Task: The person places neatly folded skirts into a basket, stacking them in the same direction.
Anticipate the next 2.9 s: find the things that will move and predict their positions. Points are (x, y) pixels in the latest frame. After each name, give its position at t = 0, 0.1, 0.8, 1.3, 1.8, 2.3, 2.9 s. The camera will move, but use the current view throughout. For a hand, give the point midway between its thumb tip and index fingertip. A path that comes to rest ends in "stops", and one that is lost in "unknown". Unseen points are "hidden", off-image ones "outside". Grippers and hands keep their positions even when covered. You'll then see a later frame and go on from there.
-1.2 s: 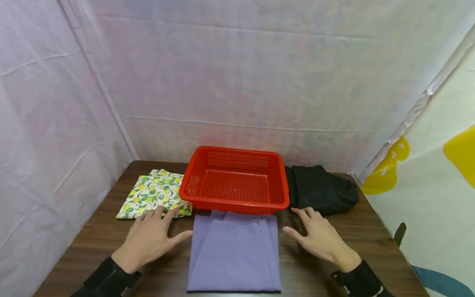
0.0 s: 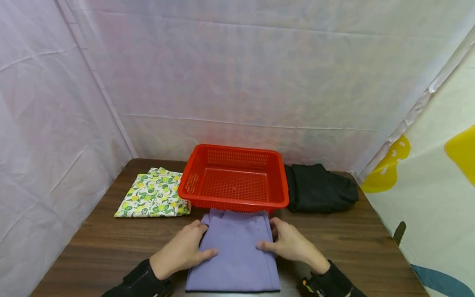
folded purple skirt: (235, 249) (235, 249) (238, 254) (239, 244) (239, 212) (242, 183) (240, 170)
left hand: (212, 241) (214, 241) (217, 250) (215, 246) (216, 207) (218, 179) (223, 162)
right hand: (260, 235) (257, 237) (253, 239) (260, 230) (263, 198) (265, 167) (262, 157)

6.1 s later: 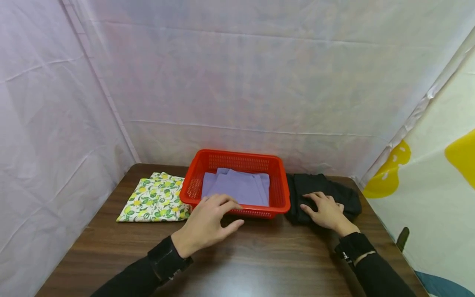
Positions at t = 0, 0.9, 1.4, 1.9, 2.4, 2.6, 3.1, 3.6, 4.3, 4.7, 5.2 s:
folded black skirt: (321, 198) (322, 225) (323, 246) (315, 256) (295, 257) (288, 257) (271, 257) (258, 258) (242, 257) (238, 258) (238, 256)
left hand: (241, 216) (281, 245) (294, 253) (283, 262) (265, 261) (258, 259) (243, 258) (231, 257) (214, 259) (206, 247) (200, 245)
right hand: (299, 200) (300, 225) (299, 241) (291, 251) (274, 255) (267, 257) (255, 260) (247, 265) (242, 262) (276, 244) (276, 245)

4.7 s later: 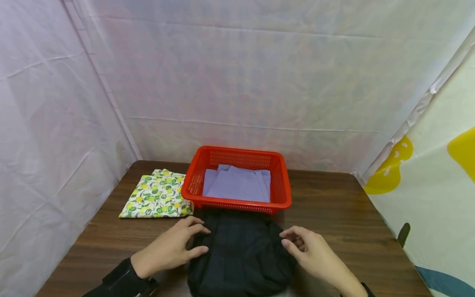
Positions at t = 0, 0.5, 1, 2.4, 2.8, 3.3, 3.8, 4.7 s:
folded black skirt: (240, 253) (239, 252) (240, 253) (241, 254) (242, 250) (244, 227) (248, 189) (245, 169)
left hand: (207, 243) (202, 241) (212, 244) (226, 243) (223, 241) (222, 215) (224, 180) (223, 159)
right hand: (277, 239) (277, 241) (264, 242) (254, 249) (257, 245) (264, 217) (267, 184) (262, 162)

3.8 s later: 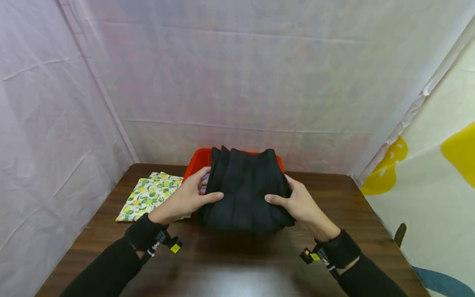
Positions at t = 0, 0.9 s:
folded black skirt: (246, 191) (242, 171)
left hand: (221, 182) (221, 161)
right hand: (264, 185) (260, 164)

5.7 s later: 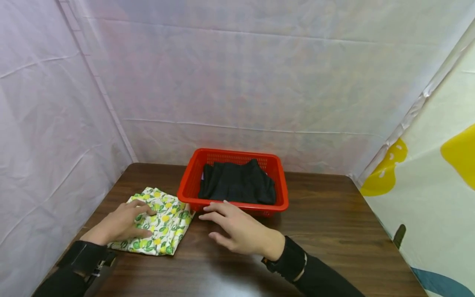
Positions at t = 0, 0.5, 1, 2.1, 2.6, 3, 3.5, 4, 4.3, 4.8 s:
folded lemon-print skirt: (154, 222) (159, 236) (180, 243) (220, 254) (241, 254) (242, 254) (243, 254) (242, 253) stops
left hand: (154, 224) (157, 237) (179, 243) (216, 260) (233, 261) (229, 255) (204, 244) (205, 244) (209, 236) (213, 231)
right hand: (204, 227) (188, 243) (197, 256) (238, 250) (257, 245) (258, 241) (275, 228) (276, 242) (274, 245) (270, 246)

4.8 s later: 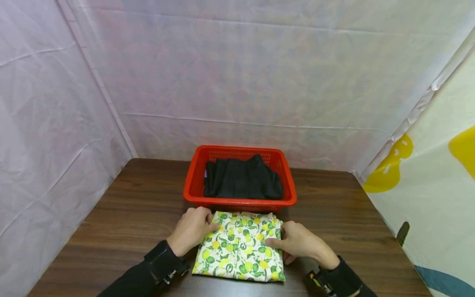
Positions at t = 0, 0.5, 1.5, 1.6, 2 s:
folded lemon-print skirt: (241, 247) (241, 248) (248, 246) (249, 245) (251, 226)
left hand: (213, 227) (212, 236) (232, 232) (232, 231) (228, 214)
right hand: (271, 243) (264, 243) (262, 230) (263, 228) (271, 211)

